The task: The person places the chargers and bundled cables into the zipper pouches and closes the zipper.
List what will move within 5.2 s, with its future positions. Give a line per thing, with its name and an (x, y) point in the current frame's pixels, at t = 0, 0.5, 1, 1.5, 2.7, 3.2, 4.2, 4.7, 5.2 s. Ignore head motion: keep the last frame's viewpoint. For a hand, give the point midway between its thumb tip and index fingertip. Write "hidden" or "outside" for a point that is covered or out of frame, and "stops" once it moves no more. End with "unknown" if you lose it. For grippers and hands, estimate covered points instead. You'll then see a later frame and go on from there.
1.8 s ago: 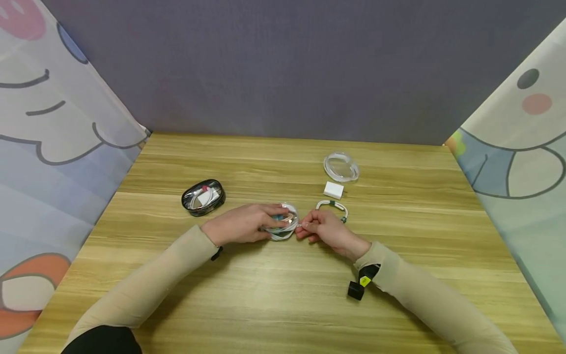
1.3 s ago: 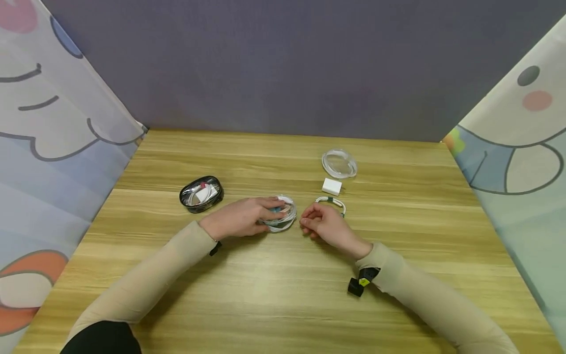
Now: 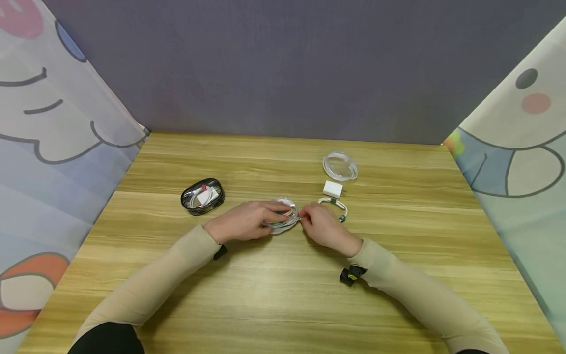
right hand: (300, 221) (300, 228) (294, 233) (300, 223) (292, 236) (300, 224) (300, 222) (302, 231) (299, 239)

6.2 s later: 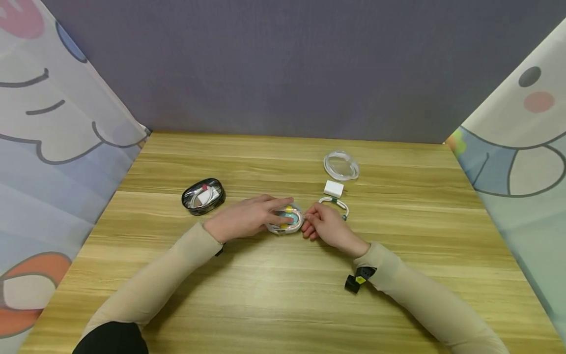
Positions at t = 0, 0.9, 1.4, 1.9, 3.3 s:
clear zipper pouch with teal charger and yellow-tied cable: (286, 218) (285, 218) (285, 217) (285, 218) (269, 179)
left hand: (278, 226) (279, 227) (280, 226) (281, 229) (268, 189)
right hand: (305, 220) (301, 237) (298, 238) (302, 233) (348, 174)

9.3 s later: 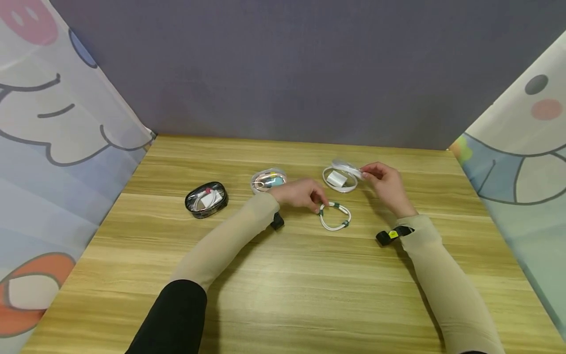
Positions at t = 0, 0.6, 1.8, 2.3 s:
coiled white cable with green ties: (335, 215) (336, 210) (340, 183) (339, 183)
left hand: (325, 212) (324, 215) (328, 183) (328, 180)

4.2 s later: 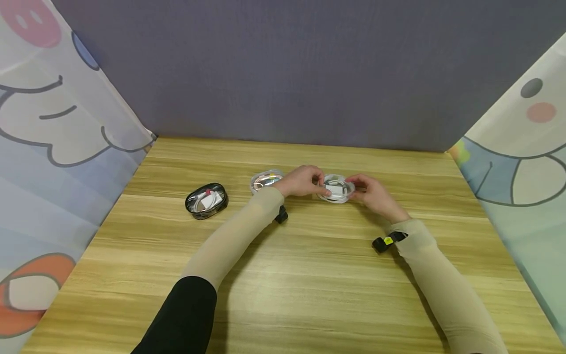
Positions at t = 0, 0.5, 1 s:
left hand: (326, 192) (331, 188) (324, 180)

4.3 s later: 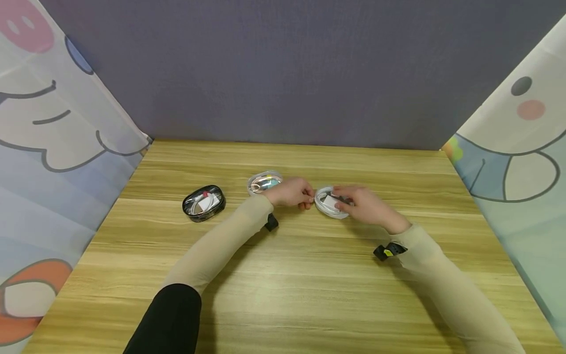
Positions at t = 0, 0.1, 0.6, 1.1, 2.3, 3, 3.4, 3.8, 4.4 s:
clear zipper pouch with white trim: (333, 203) (333, 203) (333, 209) (331, 210) (330, 219) (332, 215) (328, 214) stops
white charger: (330, 204) (330, 204) (330, 210) (327, 211) (327, 219) (328, 213) (325, 212) (323, 213) hidden
coiled white cable with green ties: (333, 203) (333, 203) (333, 209) (331, 210) (330, 219) (332, 215) (328, 213) (326, 214) hidden
right hand: (335, 199) (335, 199) (333, 204) (329, 213) (324, 202) (330, 197) (332, 197) (321, 205) (317, 214)

